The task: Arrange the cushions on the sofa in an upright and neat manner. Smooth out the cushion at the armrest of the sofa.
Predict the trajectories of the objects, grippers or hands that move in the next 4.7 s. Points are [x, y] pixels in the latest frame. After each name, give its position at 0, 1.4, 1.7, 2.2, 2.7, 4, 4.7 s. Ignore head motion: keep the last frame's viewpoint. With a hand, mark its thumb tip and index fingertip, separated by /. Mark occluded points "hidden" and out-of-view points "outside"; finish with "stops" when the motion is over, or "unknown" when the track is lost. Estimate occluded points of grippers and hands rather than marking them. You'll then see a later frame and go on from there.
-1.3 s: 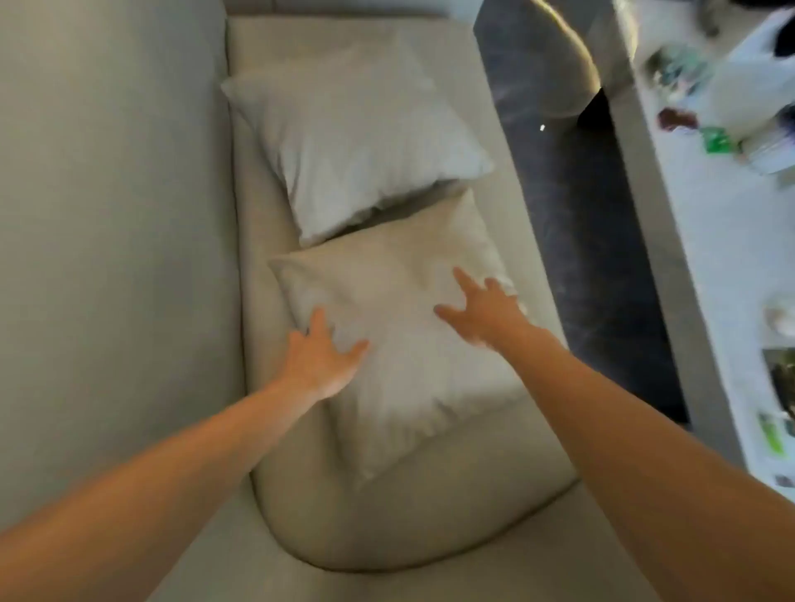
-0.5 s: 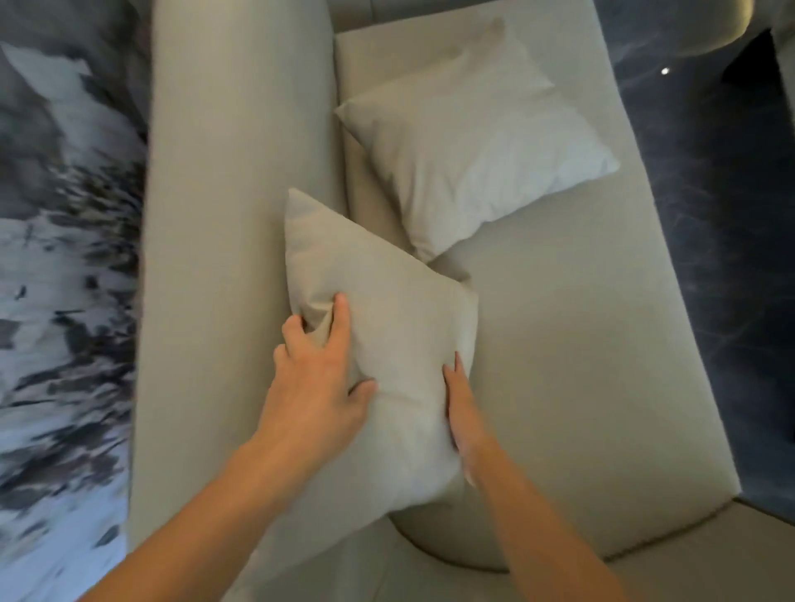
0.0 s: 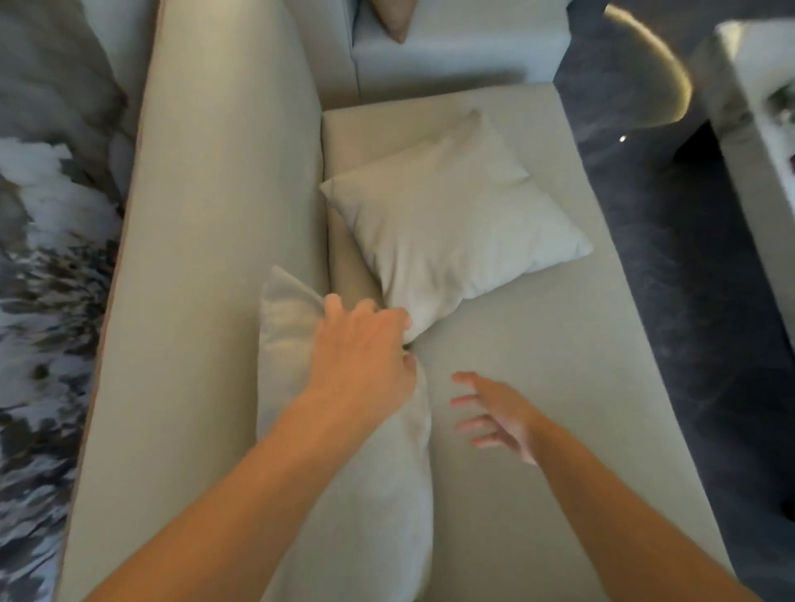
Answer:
light grey cushion: [354, 459] [323, 345] [368, 422] [359, 432] [316, 299] stops
light grey cushion: [453, 223] [315, 162] [328, 169] stops
beige curved sofa section: [534, 360] [534, 360] [534, 360] [534, 360] [534, 360] [448, 435] [410, 432]
left hand: [412, 352]/[407, 316] [276, 222]/[278, 170] [213, 318]/[211, 291] outside outside outside outside
right hand: [459, 373]/[447, 382] [351, 207]/[368, 227] [305, 277]/[300, 286] outside outside outside outside

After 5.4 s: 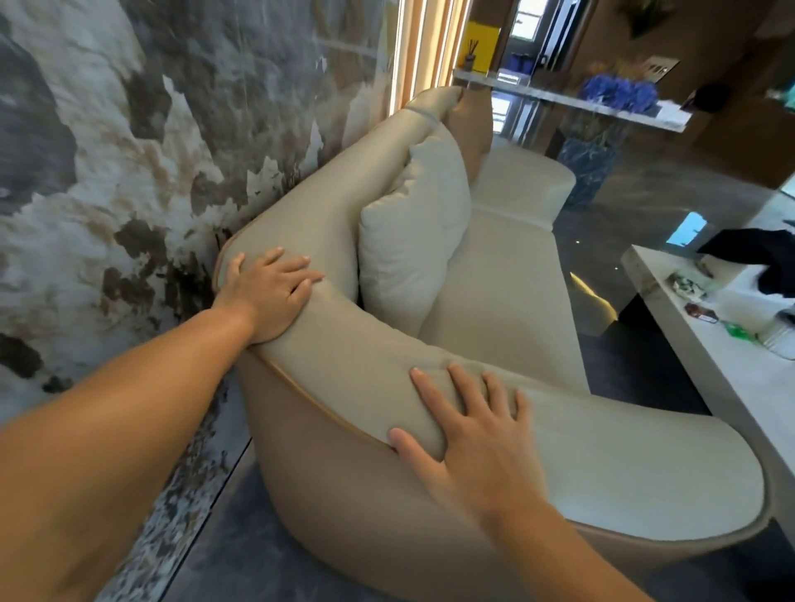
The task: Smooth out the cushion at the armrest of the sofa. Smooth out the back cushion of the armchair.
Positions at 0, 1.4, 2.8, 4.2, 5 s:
beige curved sofa section: [478, 335] [487, 358] stops

